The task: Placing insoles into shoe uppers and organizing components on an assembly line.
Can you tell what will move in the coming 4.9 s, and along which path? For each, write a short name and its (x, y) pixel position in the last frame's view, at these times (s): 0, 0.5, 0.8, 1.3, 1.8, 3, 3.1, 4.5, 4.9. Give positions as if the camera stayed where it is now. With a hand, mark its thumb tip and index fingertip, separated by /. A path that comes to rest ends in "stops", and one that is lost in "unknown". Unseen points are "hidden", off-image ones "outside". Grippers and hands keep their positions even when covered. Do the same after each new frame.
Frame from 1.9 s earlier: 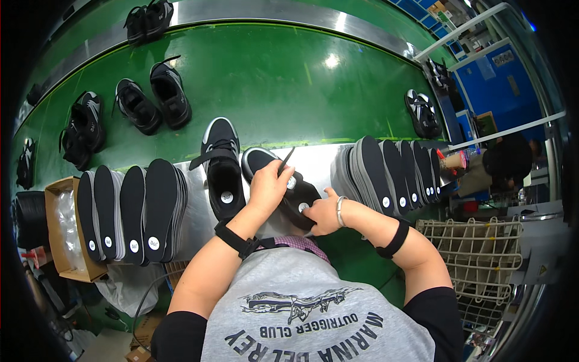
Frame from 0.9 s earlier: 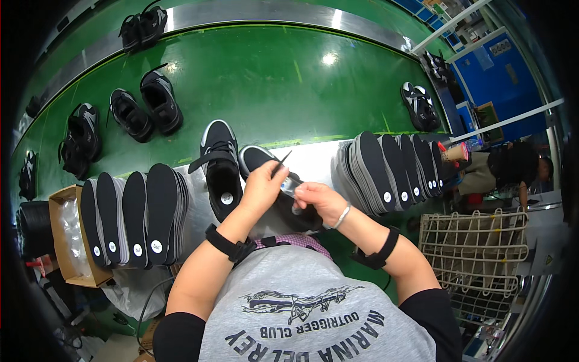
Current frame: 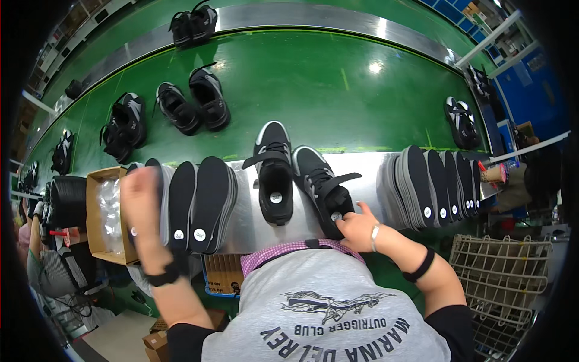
black sneaker with grey toe and strap: (322, 190) (320, 189) (326, 183) (330, 187) (330, 184) (320, 87) (320, 87) hidden hidden
black sneaker with grey toe and strap: (274, 172) (274, 172) (284, 176) (299, 183) (309, 184) (293, 94) (293, 94) hidden hidden
left hand: (150, 170)/(148, 171) (182, 169)/(174, 165) (310, 222)/(306, 197) (302, 187)/(296, 174) (306, 183)/(299, 177) (309, 189)/(303, 165) (311, 202)/(307, 180) (383, 286)/(379, 272) (396, 299)/(396, 296)
right hand: (344, 241)/(341, 224) (344, 234)/(338, 224) (332, 234)/(332, 223) (340, 191)/(344, 181) (336, 182)/(338, 182) unknown

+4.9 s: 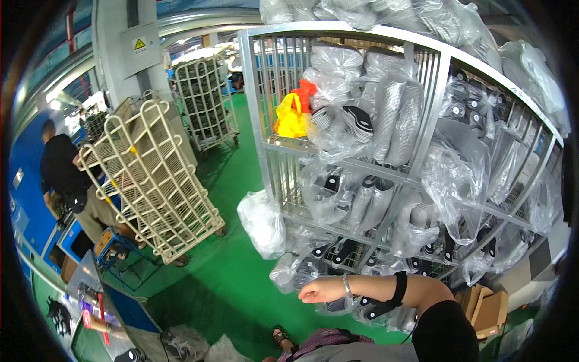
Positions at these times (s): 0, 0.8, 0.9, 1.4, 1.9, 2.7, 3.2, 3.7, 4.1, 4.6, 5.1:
yellow plastic bag: (291, 117) (291, 117) (291, 117) (295, 112) (290, 115) (284, 124) (291, 137) (297, 151) (299, 153) (293, 135) (287, 147)
small stack of black insoles: (320, 118) (320, 118) (320, 118) (320, 118) (320, 118) (320, 118) (320, 118) (321, 119) (338, 114) (350, 118) (346, 116)
left hand: outside/(279, 358) (279, 296)/(278, 296) (281, 281)/(281, 282) (296, 128)/(290, 112) (281, 141)/(279, 141) (280, 134)/(272, 120) (278, 130)/(276, 126) (300, 144)/(299, 134) (300, 145)/(300, 136) (272, 137)/(271, 135) (261, 146)/(257, 139)
right hand: (303, 300)/(301, 298) (336, 302)/(336, 306) (338, 299)/(338, 303) (352, 302)/(348, 305) (347, 287)/(343, 290) (293, 172)/(289, 166) (318, 122)/(317, 109) (306, 129)/(325, 128) (343, 116)/(342, 119) (353, 119)/(362, 122) (295, 158)/(294, 144)

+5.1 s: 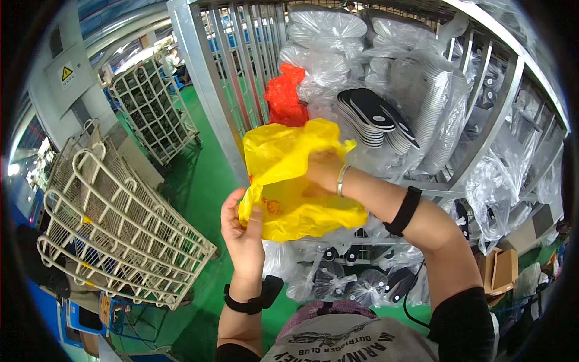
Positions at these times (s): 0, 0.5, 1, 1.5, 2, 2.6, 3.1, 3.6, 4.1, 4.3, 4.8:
yellow plastic bag: (294, 183) (295, 177) (301, 155) (290, 134) (309, 126) (292, 134) (292, 134) (292, 134) (290, 131) (286, 131) (281, 139)
left hand: (259, 204)/(247, 191) (245, 193)/(246, 191) (302, 187)/(280, 149) (313, 147)/(311, 133) (269, 214)/(262, 206) (273, 258)/(265, 250) (268, 233)/(268, 234) (266, 249)/(266, 248) (257, 249)/(254, 241) (249, 233)/(244, 221) (282, 164)/(252, 134)
right hand: (303, 189)/(296, 166) (276, 179)/(267, 163) (309, 158)/(301, 149) (307, 160)/(302, 131) (306, 131)/(317, 115) (313, 149)/(309, 132) (310, 258)/(303, 246) (316, 269)/(315, 259) (304, 141)/(311, 128) (308, 161)/(308, 149) (316, 249)/(308, 244)

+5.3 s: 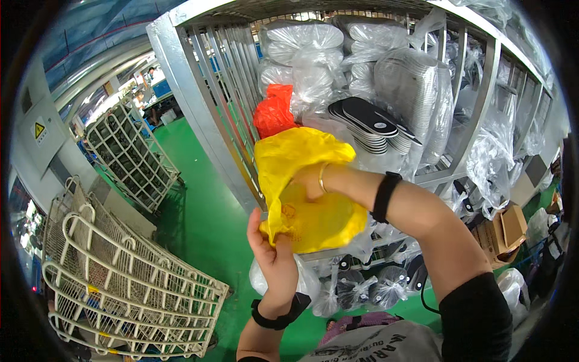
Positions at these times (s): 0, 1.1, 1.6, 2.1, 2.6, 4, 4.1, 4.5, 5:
yellow plastic bag: (306, 190) (315, 195) (317, 161) (308, 165) (324, 192) stops
red plastic bag: (275, 111) (275, 111) (275, 111) (271, 128) (279, 138) (276, 132) (275, 120) (266, 131) (282, 132)
crumpled white tissue bundle: hidden (337, 159) (351, 101) (283, 113) (318, 179) (294, 95) (296, 82) (275, 115) (280, 133)
left hand: (285, 236)/(260, 210) (308, 194)/(290, 172) (313, 172)/(308, 156) (303, 189)/(293, 171) (289, 150)/(281, 148) (280, 156)/(270, 155) (296, 152)/(268, 147) (280, 143)/(269, 139) (260, 154)/(262, 152)
right hand: (295, 180)/(289, 171) (339, 179)/(320, 158) (346, 108)/(338, 99) (280, 109)/(279, 103) (327, 176)/(315, 172) (292, 99)/(288, 97) (290, 86)/(286, 81) (266, 118)/(264, 110) (285, 139)/(279, 131)

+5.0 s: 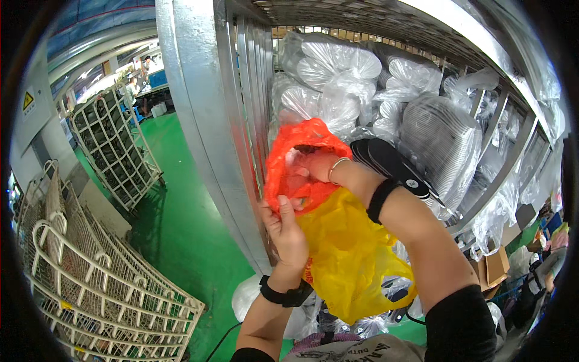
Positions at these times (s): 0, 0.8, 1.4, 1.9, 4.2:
yellow plastic bag: (353, 256) (353, 256) (353, 256) (359, 228) outside
red plastic bag: (303, 167) (310, 160) (311, 145) (311, 147) hidden
left hand: (283, 199)/(283, 194) (309, 204)/(294, 198) (340, 197)/(308, 147) (331, 162)/(324, 147) unknown
right hand: (301, 172)/(294, 160) (311, 163)/(312, 160) (312, 155)/(300, 141) (372, 256)/(348, 215) outside

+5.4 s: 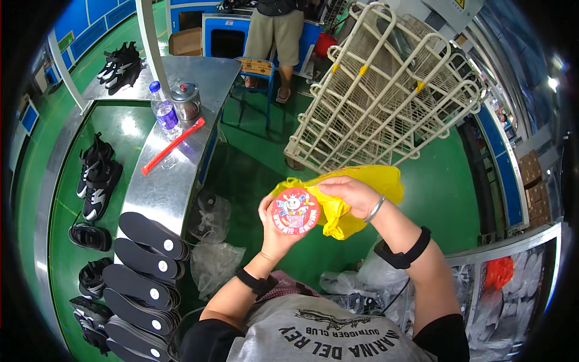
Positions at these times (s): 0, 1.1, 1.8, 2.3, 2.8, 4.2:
yellow plastic bag: (353, 195) (175, 205) (180, 201) (178, 190) (177, 190) (290, 179)
milk tea cup with red printed lid: (294, 212) (158, 162) (164, 175) (157, 160) (157, 160) hidden
straw in red wrapper: (174, 146) (174, 146) (172, 139) (159, 141) (146, 152) hidden
left hand: (308, 229)/(283, 197) (178, 175)/(158, 149) (186, 189)/(159, 183) (162, 203)/(148, 191) (156, 213)/(136, 214) (297, 89)/(291, 89)
right hand: (322, 184)/(312, 186) (201, 154)/(194, 157) (186, 142)/(179, 141) (180, 143)/(180, 140) (172, 168)/(166, 166) (235, 134)/(237, 125)

